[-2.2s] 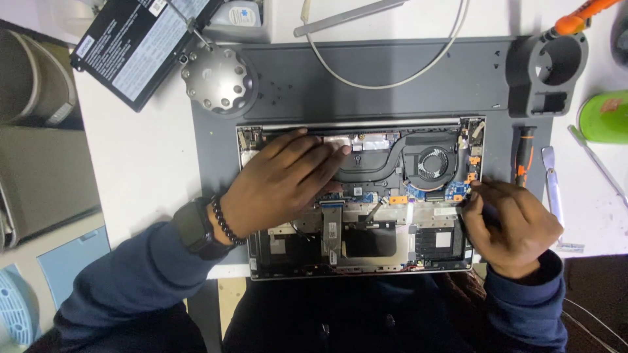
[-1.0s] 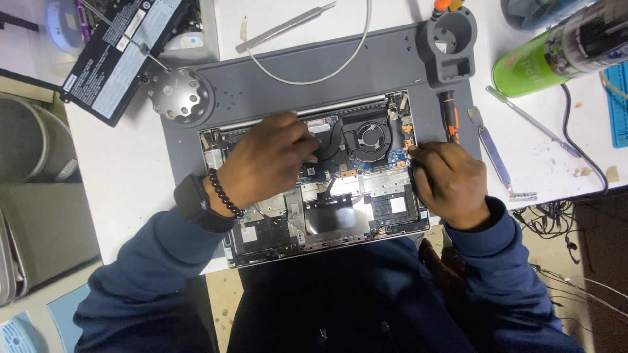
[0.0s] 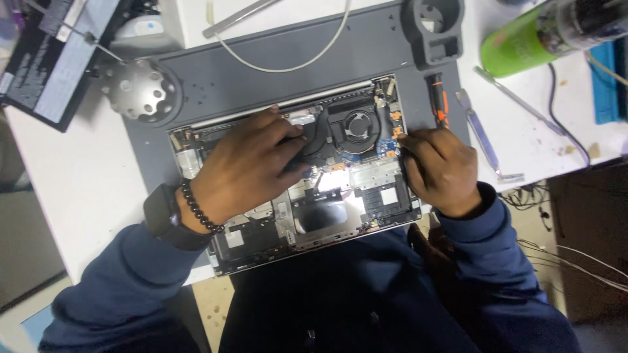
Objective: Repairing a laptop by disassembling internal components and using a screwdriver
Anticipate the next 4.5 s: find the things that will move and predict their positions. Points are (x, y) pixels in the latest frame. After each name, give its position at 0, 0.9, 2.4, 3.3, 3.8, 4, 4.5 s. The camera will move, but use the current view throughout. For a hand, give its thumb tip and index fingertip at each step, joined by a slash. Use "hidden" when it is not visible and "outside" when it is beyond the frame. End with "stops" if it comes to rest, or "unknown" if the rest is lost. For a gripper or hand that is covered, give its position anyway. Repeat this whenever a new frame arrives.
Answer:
left hand: (307, 167)/(300, 141) (261, 124)/(267, 116) (190, 131)/(190, 108) (160, 153)/(169, 156) (156, 151)/(167, 140) (157, 150)/(172, 145) (162, 146)/(175, 143)
right hand: (406, 152)/(400, 142) (387, 158)/(374, 153) (366, 182)/(349, 168) (373, 175)/(364, 163) (370, 173)/(362, 164) stops

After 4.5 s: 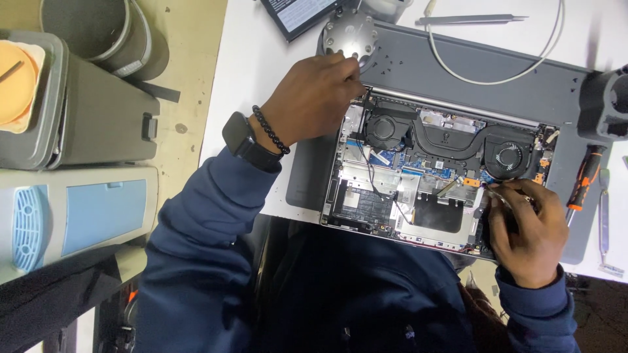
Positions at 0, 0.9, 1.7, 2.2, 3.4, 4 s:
orange and black precision screwdriver: (579, 195) (579, 195) (579, 195) (579, 195) outside (605, 229)
left hand: (340, 93)/(352, 95) (348, 140)/(358, 95) (343, 150)/(340, 133) (432, 169)/(451, 132) (434, 140)/(448, 133) (344, 79)/(367, 57)
right hand: (500, 200)/(501, 187) (500, 204)/(503, 189) (496, 222)/(499, 208) (532, 292)/(567, 248) outside outside/(589, 226)

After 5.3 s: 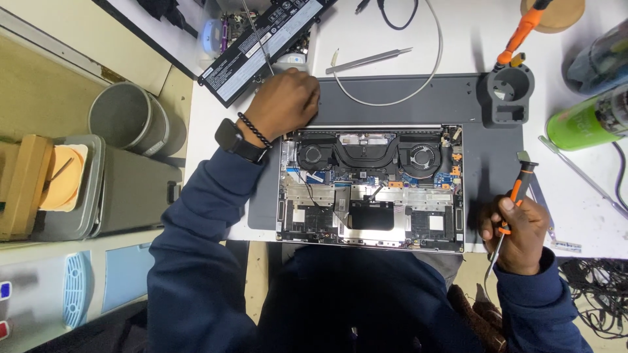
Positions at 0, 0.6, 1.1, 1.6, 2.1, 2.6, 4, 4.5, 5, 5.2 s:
orange and black precision screwdriver: (509, 212) (498, 237) (458, 238) (456, 250) (449, 249) (468, 174) (417, 141) (377, 119) stops
tiny black screw: hidden hidden (358, 220) (361, 219) (360, 215) hidden (369, 159) (349, 140) (347, 140) hidden
left hand: (314, 97)/(309, 101) (339, 190)/(336, 182) (351, 208)/(352, 212) (351, 212)/(351, 219) (343, 208)/(347, 224) (357, 221)/(358, 208) (364, 206)/(351, 184) (361, 204)/(348, 187) (362, 203)/(349, 187) (352, 190)/(350, 175)
right hand: (502, 202)/(501, 222) (503, 245)/(492, 228) (452, 242)/(461, 229) (453, 255)/(465, 243) (441, 255)/(460, 241) (466, 172)/(471, 161) (408, 141)/(420, 138) (371, 122)/(384, 121) (368, 121)/(378, 124) (357, 132)/(366, 130)

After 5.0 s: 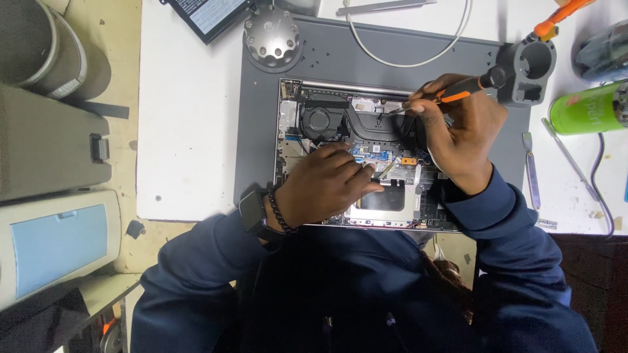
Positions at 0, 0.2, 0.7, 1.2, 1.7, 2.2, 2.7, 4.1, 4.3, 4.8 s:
orange and black precision screwdriver: (442, 97) (438, 97) (443, 91) (451, 102) (439, 105) (431, 113) (447, 103) (420, 103) (425, 103) (422, 107)
left hand: (383, 189)/(369, 169) (384, 176)/(381, 159) (466, 110)/(478, 62) (465, 109)/(489, 83) (478, 120)/(473, 95) (473, 105)/(462, 83) (486, 100)/(481, 73) (452, 95)/(453, 63) (468, 92)/(460, 74) (461, 100)/(460, 72)
right hand: (418, 97)/(424, 100) (402, 108)/(412, 107) (408, 100)/(435, 112) (421, 105)/(430, 96) (414, 119)/(417, 116) (416, 122)/(412, 97) (402, 99)/(417, 88) (418, 118)/(410, 87) (392, 109)/(409, 93) (417, 118)/(408, 93)

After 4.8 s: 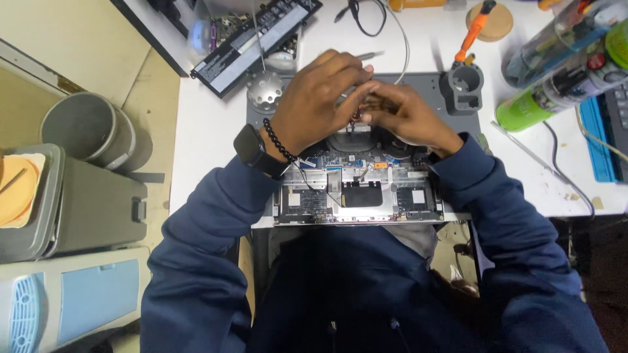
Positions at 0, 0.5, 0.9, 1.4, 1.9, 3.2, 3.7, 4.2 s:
orange and black precision screwdriver: (358, 106) (378, 108) (371, 109) (432, 148) (440, 180) (435, 170) (443, 176) (441, 175)
left hand: (373, 92)/(367, 74) (391, 98)/(385, 82) (383, 96)/(380, 77) (345, 148)/(345, 128) (354, 152)/(344, 134) (355, 153)/(349, 135) (286, 106)/(287, 103) (291, 97)/(290, 98)
right hand: (363, 118)/(352, 102) (360, 108)/(375, 112) (356, 113)/(371, 119) (423, 148)/(426, 155) (431, 181)/(430, 181) (428, 174)/(426, 170) (449, 168)/(427, 166) (445, 168)/(425, 163)

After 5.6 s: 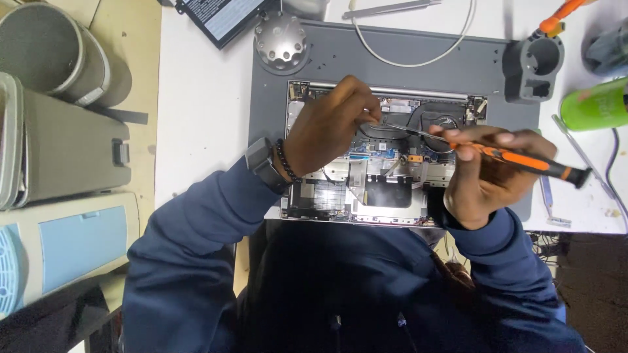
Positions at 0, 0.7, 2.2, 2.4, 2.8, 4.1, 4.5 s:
orange and black precision screwdriver: (488, 152) (479, 162) (416, 109) (413, 108) (403, 108) (403, 118) (400, 113)
tiny black screw: (381, 122) (381, 125) (357, 139) (356, 138) hidden hidden hidden
left hand: (364, 113)/(372, 118) (371, 117)/(376, 118) (361, 108)/(360, 104) (361, 107)/(361, 106) (375, 125)/(394, 68) (431, 126)/(423, 105) (426, 117)/(419, 98)
right hand: (468, 140)/(505, 145) (459, 152)/(492, 158) (384, 117)/(398, 91) (383, 117)/(397, 90) (376, 114)/(406, 123) (400, 124)/(384, 115) (371, 134)/(374, 123)

